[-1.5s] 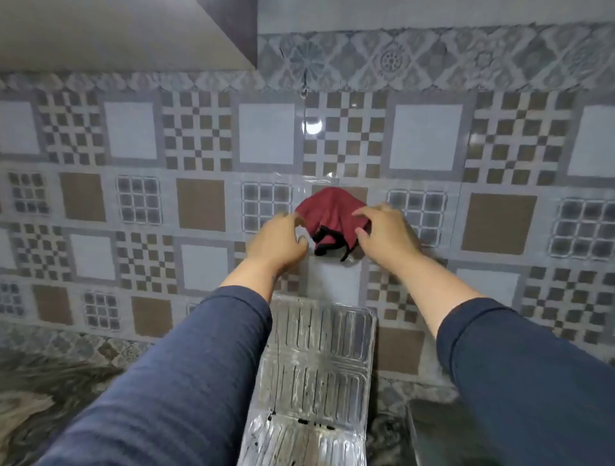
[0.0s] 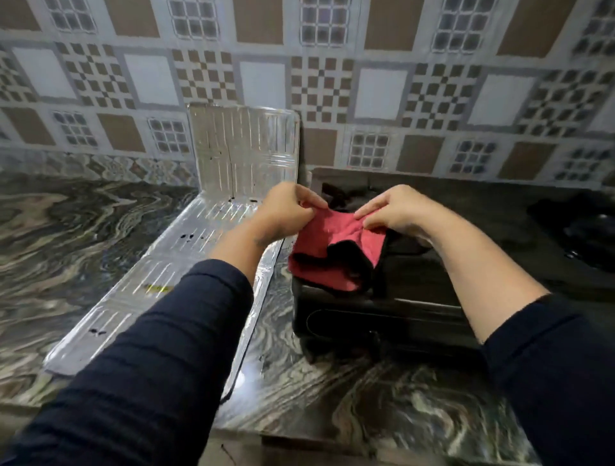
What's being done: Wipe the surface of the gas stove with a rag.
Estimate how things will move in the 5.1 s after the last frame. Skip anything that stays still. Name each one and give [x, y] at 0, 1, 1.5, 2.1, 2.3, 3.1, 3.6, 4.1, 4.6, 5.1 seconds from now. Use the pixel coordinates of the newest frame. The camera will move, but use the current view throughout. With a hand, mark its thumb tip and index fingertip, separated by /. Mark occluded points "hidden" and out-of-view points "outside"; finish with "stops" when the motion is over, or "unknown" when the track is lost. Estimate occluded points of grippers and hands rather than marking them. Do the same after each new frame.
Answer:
red rag with black trim: [336, 250] [450, 289] [437, 286] [508, 274] [539, 286] [613, 294] outside outside outside outside
left hand: [308, 209]/[325, 205] [341, 258]/[352, 255] [381, 260]/[395, 255] [454, 275]/[459, 245] [482, 273]/[476, 244] [513, 290]/[477, 241] [533, 284]/[486, 235] [559, 280]/[542, 241] [565, 280]/[545, 241] [573, 285]/[548, 240]
right hand: [363, 229]/[353, 220] [411, 278]/[428, 258] [393, 274]/[406, 249] [475, 258]/[489, 241] [511, 272]/[528, 253] [609, 290]/outside outside [611, 282]/outside outside outside

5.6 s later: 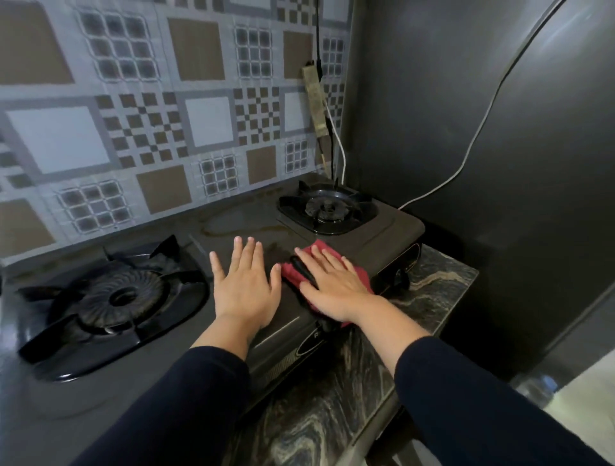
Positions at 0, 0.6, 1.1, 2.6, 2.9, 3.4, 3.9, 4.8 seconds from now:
red rag with black trim: [322, 275] [273, 227] [258, 196] [222, 205] [224, 238] [221, 237] [156, 226] [6, 274]
left hand: [278, 260]/[258, 235] [234, 219]/[216, 206] [229, 208]/[215, 195] [194, 207]/[199, 210] [192, 219]/[199, 222] [177, 232]/[189, 232] [102, 251]/[76, 240] [63, 263]/[15, 255]
right hand: [301, 279]/[298, 249] [250, 236]/[247, 217] [240, 199]/[253, 187] [208, 216]/[211, 201] [213, 259]/[202, 240] [206, 250]/[196, 237] [152, 230]/[136, 225] [25, 282]/outside

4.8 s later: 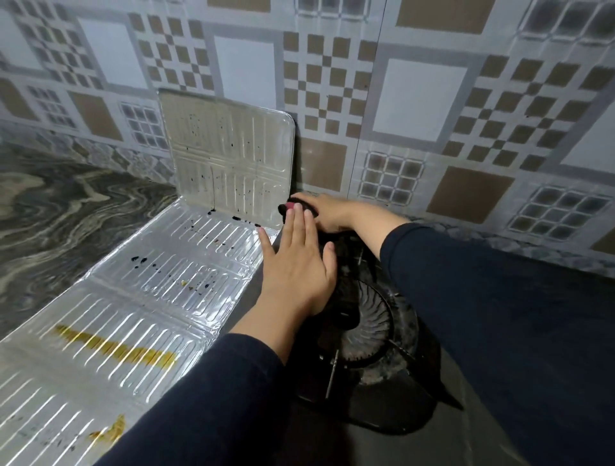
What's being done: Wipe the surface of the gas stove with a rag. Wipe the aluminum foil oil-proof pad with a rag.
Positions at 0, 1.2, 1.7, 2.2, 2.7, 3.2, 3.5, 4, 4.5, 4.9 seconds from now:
red rag with black trim: [295, 208] [489, 371] outside [192, 396] [50, 436] [75, 450] [172, 333] [45, 450] [150, 305] [108, 356]
folding aluminum foil oil-proof pad: [168, 269] [168, 269] [168, 269] [168, 269] [168, 269] [179, 282] [182, 274] [180, 281] [175, 272] [172, 285]
left hand: [327, 240]/[306, 206] [334, 249]/[310, 214] [273, 264]/[271, 239] [124, 339]/[137, 332] outside outside outside outside outside outside
right hand: [299, 224]/[295, 199] [468, 373]/[485, 330] outside/[384, 444] [148, 395]/[172, 360] [27, 450]/[47, 413] outside/[32, 450] [146, 335]/[151, 312] outside/[15, 434] [117, 306]/[128, 285] [73, 364]/[79, 340]

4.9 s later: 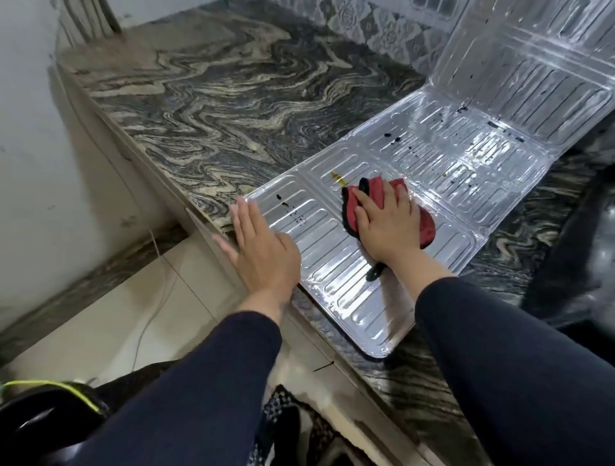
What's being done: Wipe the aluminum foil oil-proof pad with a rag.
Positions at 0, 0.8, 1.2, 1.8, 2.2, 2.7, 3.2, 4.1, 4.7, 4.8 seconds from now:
red rag with black trim: [384, 211] [330, 190] [372, 171] [306, 216] [357, 147] [323, 193] [408, 190] [447, 167] [401, 195] [365, 195]
folding aluminum foil oil-proof pad: [442, 168] [428, 182] [433, 189] [388, 215] [382, 223] [369, 228] [339, 223] [328, 234] [298, 249] [298, 250]
left hand: [272, 232]/[244, 198] [249, 221]/[232, 194] [249, 222]/[231, 194] [260, 214]/[246, 186] [263, 205]/[256, 179] [251, 190]/[249, 165] [245, 182]/[241, 158] [305, 181]/[297, 155] [286, 163]/[276, 142] [285, 162]/[276, 141]
right hand: [361, 206]/[357, 188] [304, 188]/[295, 173] [346, 164]/[345, 148] [283, 220]/[273, 201] [335, 142]/[331, 130] [299, 195]/[293, 176] [383, 182]/[386, 164] [429, 157]/[430, 144] [377, 189]/[374, 170] [340, 195]/[335, 172]

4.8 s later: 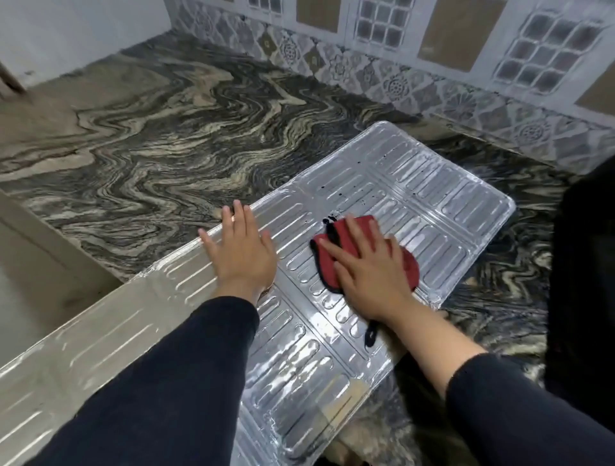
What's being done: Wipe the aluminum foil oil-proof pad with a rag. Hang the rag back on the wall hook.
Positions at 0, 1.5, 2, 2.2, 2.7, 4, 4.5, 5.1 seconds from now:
red rag with black trim: [361, 255] [433, 272] [453, 235] [477, 198] [400, 166] outside outside outside
folding aluminum foil oil-proof pad: [283, 303] [290, 323] [322, 288] [331, 266] [332, 268] [348, 262] stops
left hand: [261, 228]/[244, 203] [255, 228]/[242, 202] [320, 202]/[294, 180] [321, 201]/[295, 179] [316, 201]/[291, 179] [601, 90]/[579, 139] outside outside
right hand: [334, 260]/[321, 233] [401, 275]/[383, 251] [420, 234]/[418, 209] [448, 194]/[451, 176] [372, 169]/[367, 151] outside outside outside

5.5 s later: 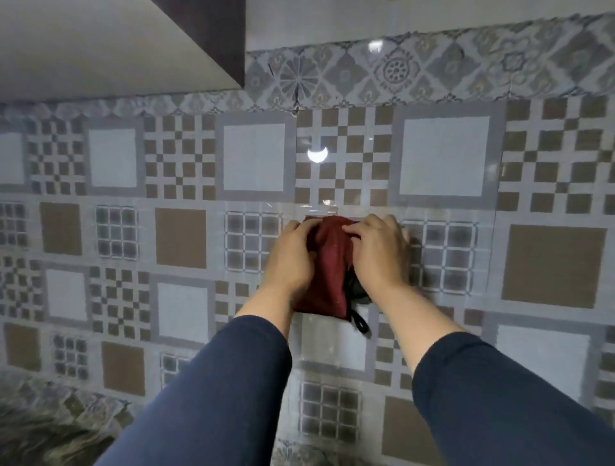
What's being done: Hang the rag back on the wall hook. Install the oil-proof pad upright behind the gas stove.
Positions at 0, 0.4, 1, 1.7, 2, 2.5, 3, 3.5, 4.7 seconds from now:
red rag with black trim: [332, 267] [324, 266] [313, 272] stops
left hand: [306, 252]/[320, 215] [297, 292]/[295, 251] outside unknown
right hand: [358, 233]/[345, 223] [342, 277]/[329, 252] outside outside outside outside outside [129, 242]/[95, 232] outside/[602, 331]

